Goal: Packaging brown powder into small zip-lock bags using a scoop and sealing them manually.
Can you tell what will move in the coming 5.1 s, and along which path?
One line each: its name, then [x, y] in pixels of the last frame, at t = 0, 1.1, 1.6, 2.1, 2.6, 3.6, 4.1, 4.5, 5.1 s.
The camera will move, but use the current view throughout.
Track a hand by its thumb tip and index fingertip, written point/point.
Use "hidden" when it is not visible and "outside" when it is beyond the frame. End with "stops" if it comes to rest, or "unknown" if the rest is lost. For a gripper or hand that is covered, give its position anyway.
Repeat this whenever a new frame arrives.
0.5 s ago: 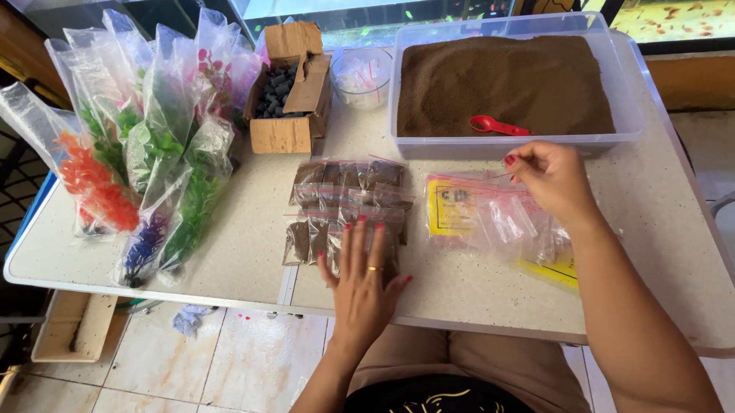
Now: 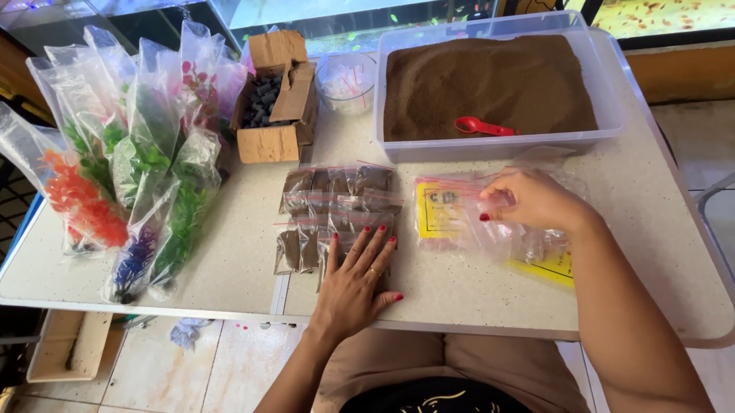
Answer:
small clear zip-lock bag: [496, 227] [507, 157] [505, 143] [515, 151] [513, 146] [499, 144] [489, 134] [498, 148] [489, 160]
left hand: [407, 299]/[394, 240] [489, 146]/[489, 146] [478, 135]/[458, 102] [516, 181]/[500, 162] [494, 159]/[496, 153] [474, 143]/[471, 144] [466, 140]/[459, 140] [499, 204]/[497, 142] [501, 205]/[495, 120]
right hand: [487, 220]/[493, 204] [514, 155]/[525, 135] [522, 149]/[536, 151] [506, 147]/[525, 155] [500, 141]/[505, 138] [514, 150]/[519, 144] [497, 155]/[497, 154] [505, 150]/[499, 154] [504, 155]/[498, 161]

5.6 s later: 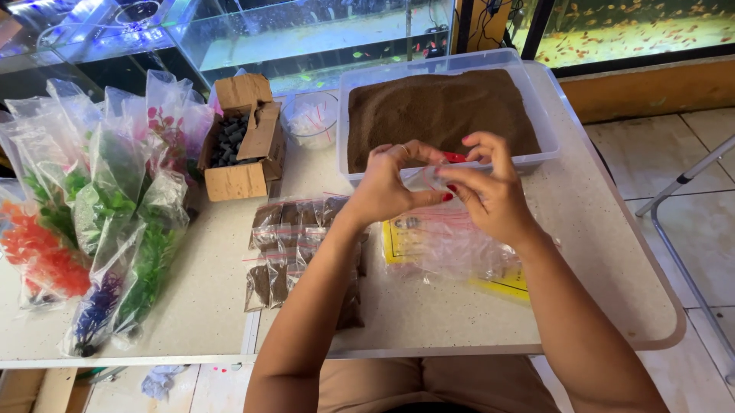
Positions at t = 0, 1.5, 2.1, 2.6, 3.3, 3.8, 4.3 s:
small clear zip-lock bag: [427, 180] [378, 117] [371, 116] [376, 116] [389, 122] [398, 129] [399, 130]
red plastic scoop: [450, 156] [435, 153] [428, 111] [419, 138] [449, 131] [439, 102] [407, 113]
left hand: [448, 203]/[444, 162] [397, 124]/[373, 99] [394, 119]/[365, 98] [396, 118]/[370, 95] [409, 132]/[386, 104] [419, 145]/[400, 112] [419, 142]/[401, 111]
right hand: [451, 179]/[442, 175] [463, 158]/[462, 158] [452, 121]/[445, 115] [438, 135]/[429, 133] [470, 122]/[460, 123] [474, 88]/[463, 87] [431, 100]/[423, 99]

